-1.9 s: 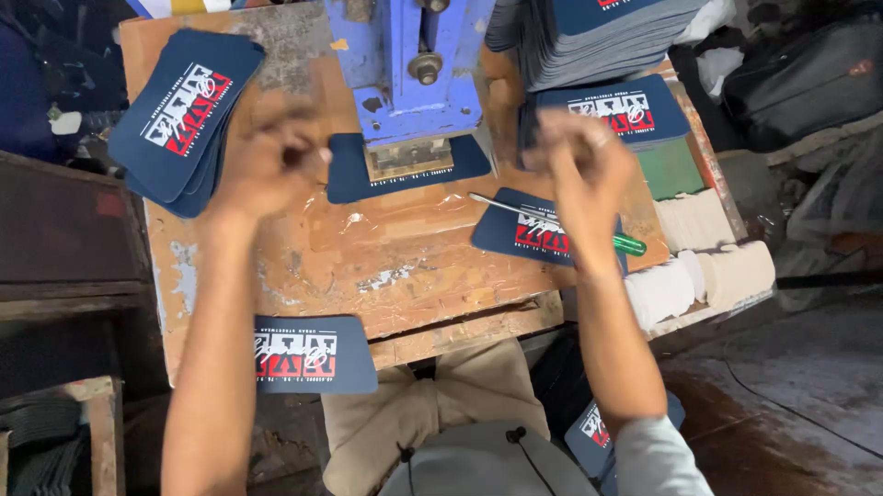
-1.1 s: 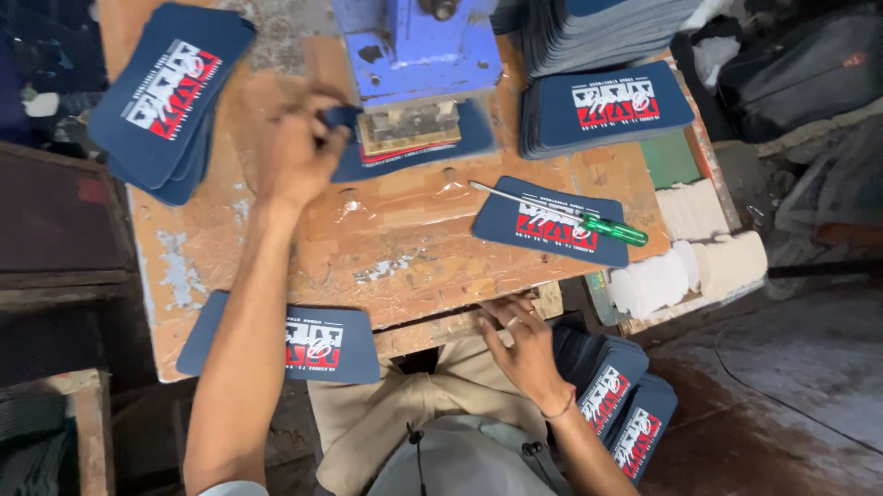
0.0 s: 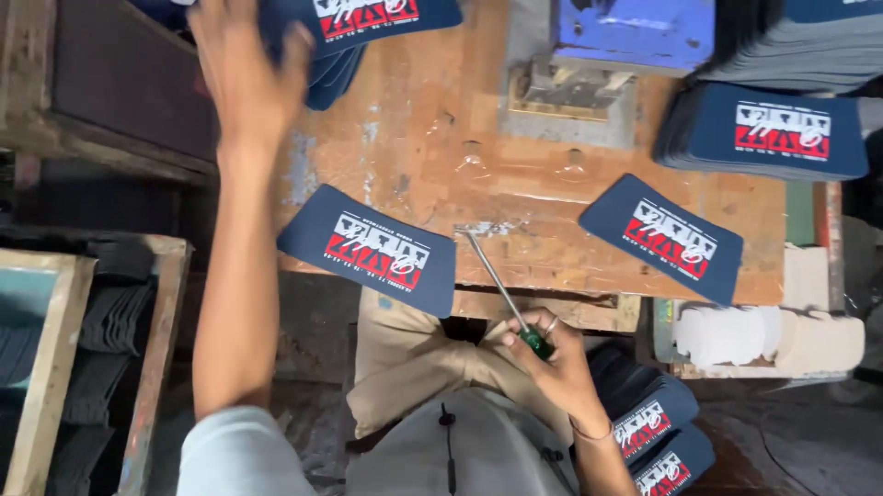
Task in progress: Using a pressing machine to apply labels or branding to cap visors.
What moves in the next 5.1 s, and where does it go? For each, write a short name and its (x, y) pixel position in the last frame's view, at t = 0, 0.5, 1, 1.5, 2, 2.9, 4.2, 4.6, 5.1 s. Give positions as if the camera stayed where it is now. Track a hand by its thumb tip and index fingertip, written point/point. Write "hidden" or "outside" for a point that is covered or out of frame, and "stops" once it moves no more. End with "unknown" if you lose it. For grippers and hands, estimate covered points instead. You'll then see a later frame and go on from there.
navy printed visor panel: (373, 249) (355, 249) (484, 241) (539, 139) (531, 126) (537, 125) (539, 124) (540, 123) (547, 126)
green-handled screwdriver: (512, 306) (553, 302) (589, 300) stops
wooden drawer: (531, 310) (531, 310) (502, 310) stops
left hand: (289, 39)/outside (318, 246)/(294, 226) (424, 241)/(424, 191) (402, 121)/(421, 63) (449, 129)/(447, 82) (454, 150)/(459, 81) (450, 152)/(459, 77) (452, 152)/(459, 82) (458, 150)/(466, 82)
right hand: (508, 341)/(513, 331) (572, 320)/(564, 300) (568, 327)/(572, 309) (478, 223)/(503, 158) (463, 204)/(477, 143) (576, 185)/(589, 154) stops

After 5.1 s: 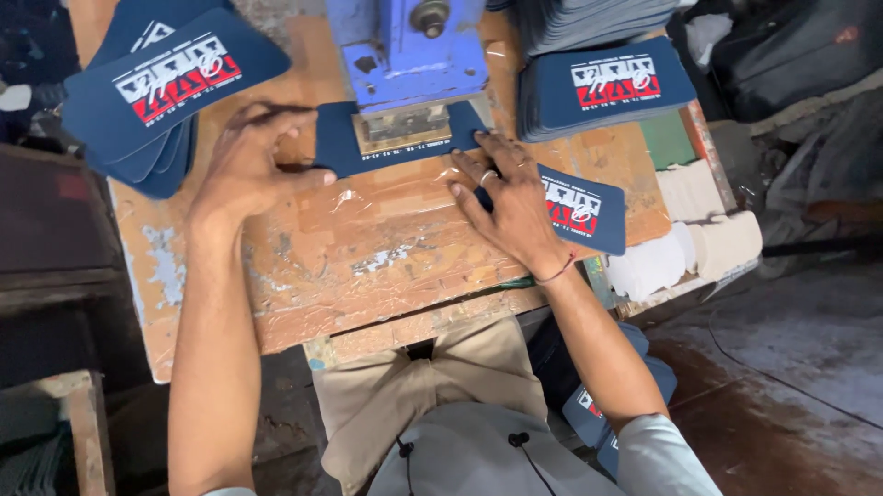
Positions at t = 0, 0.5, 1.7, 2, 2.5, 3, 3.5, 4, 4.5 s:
navy printed visor panel: (566, 208) (566, 208) (566, 208) (566, 208) (566, 208) (566, 208) (568, 212) (556, 209) (539, 212)
left hand: (330, 184)/(313, 115) (329, 189)/(310, 116) (330, 190)/(310, 118) (328, 186)/(309, 117) (327, 189)/(320, 120) (326, 189)/(319, 121) (304, 220)/(297, 172) (303, 265)/(284, 236) (272, 288)/(261, 299)
right hand: (455, 190)/(458, 155) (453, 189)/(457, 155) (451, 189)/(452, 155) (453, 189)/(453, 154) (454, 188)/(455, 152) (456, 188)/(456, 154) (490, 165)/(495, 156) (509, 186)/(512, 174) (518, 241)/(524, 227)

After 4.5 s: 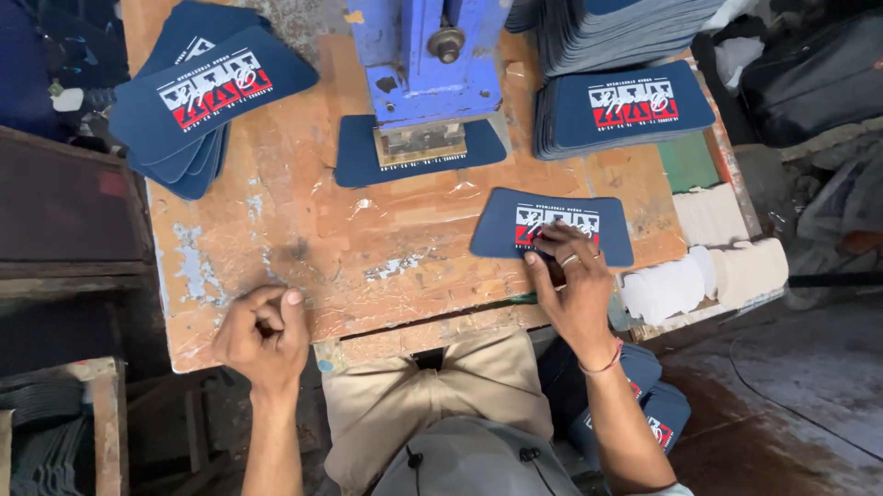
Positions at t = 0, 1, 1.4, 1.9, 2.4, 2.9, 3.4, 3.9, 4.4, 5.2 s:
navy printed visor panel: (419, 150) (419, 150) (416, 139) (292, 248) (254, 261) (257, 263) (153, 164) (118, 84) (116, 77) (104, 85)
navy printed visor panel: (555, 227) (468, 223) (466, 222) (466, 222) (466, 222) (466, 222) (444, 187) (407, 140) (406, 141) (422, 137)
left hand: (291, 288)/(280, 297) (306, 232)/(265, 197) (349, 133)/(334, 155) (222, 257)/(218, 259) (177, 277)/(181, 270) (182, 280)/(185, 272) (80, 208)/(64, 200) (40, 126)/(21, 111) (37, 122)/(22, 104) (25, 129)/(6, 110)
right hand: (531, 255)/(537, 242) (445, 256)/(450, 242) (446, 257)/(450, 245) (442, 256)/(446, 244) (439, 255)/(441, 243) (444, 259)/(446, 247) (401, 291)/(406, 221) (362, 236)/(368, 169) (350, 239)/(354, 178) (464, 175)/(448, 140)

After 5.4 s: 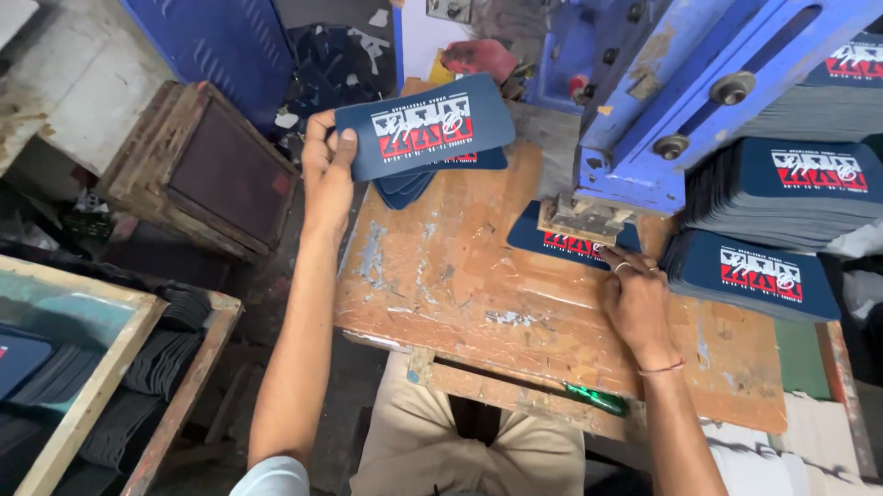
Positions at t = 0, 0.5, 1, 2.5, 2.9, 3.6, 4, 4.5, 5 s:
navy printed visor panel: (422, 128) (401, 146) (557, 283) (574, 245) stops
navy printed visor panel: (573, 238) (556, 309) (573, 349) stops
left hand: (350, 130)/(350, 117) (332, 146)/(328, 132) (500, 254)/(506, 228) (508, 251)/(517, 239) (508, 251)/(517, 239) (507, 254)/(517, 240) (505, 250)/(516, 239) (505, 275)/(509, 250) (503, 268)/(510, 246)
right hand: (617, 277)/(604, 248) (626, 353)/(606, 326) (616, 320)/(624, 285) (629, 261)/(637, 251) (627, 262)/(634, 251) (625, 265)/(636, 251) (624, 265)/(635, 249) (624, 310)/(636, 294) (624, 311)/(632, 298)

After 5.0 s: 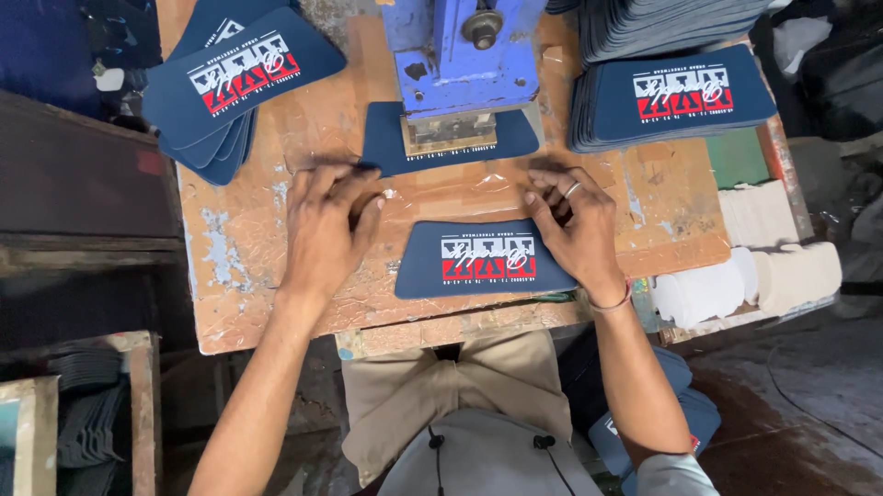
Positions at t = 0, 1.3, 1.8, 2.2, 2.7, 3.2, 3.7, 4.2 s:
wooden drawer: (461, 327) (461, 327) (461, 327) (461, 327) (463, 328) (478, 367) (479, 382) (479, 382)
left hand: (377, 202)/(373, 173) (368, 192)/(360, 178) (377, 196)/(378, 177) (370, 182)/(371, 176) (391, 216)/(364, 201) (392, 193)/(383, 168) (391, 185)/(379, 179) (367, 214)/(356, 194)
right hand: (530, 195)/(535, 176) (529, 197)/(532, 177) (529, 198)/(532, 176) (535, 192)/(537, 173) (482, 362)/(478, 320) (502, 386)/(502, 358) (579, 365)/(580, 344) (541, 310)/(537, 291)

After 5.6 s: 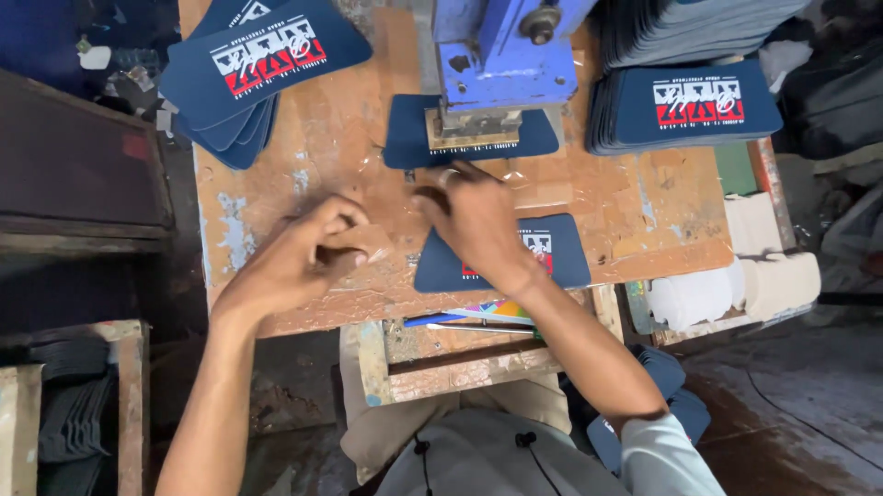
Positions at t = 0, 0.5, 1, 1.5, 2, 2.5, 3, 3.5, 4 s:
strip of brown tape: (356, 245) (372, 205) (370, 198) (373, 197) (373, 201) (371, 206) (373, 216) (425, 253) (427, 191)
left hand: (366, 260)/(364, 224) (386, 225)/(399, 144) (381, 216)/(409, 159) (371, 215)/(410, 163) (381, 216)/(407, 163) (387, 227)/(408, 169) (392, 242)/(398, 162) (437, 284)/(434, 187) (402, 194)/(407, 184)
right hand: (416, 199)/(420, 182) (423, 185)/(430, 184) (426, 200)/(423, 187) (414, 181)/(428, 158) (416, 182)/(419, 172) (427, 190)/(418, 172) (438, 229)/(432, 197) (440, 254)/(442, 225) (440, 191)/(450, 169)

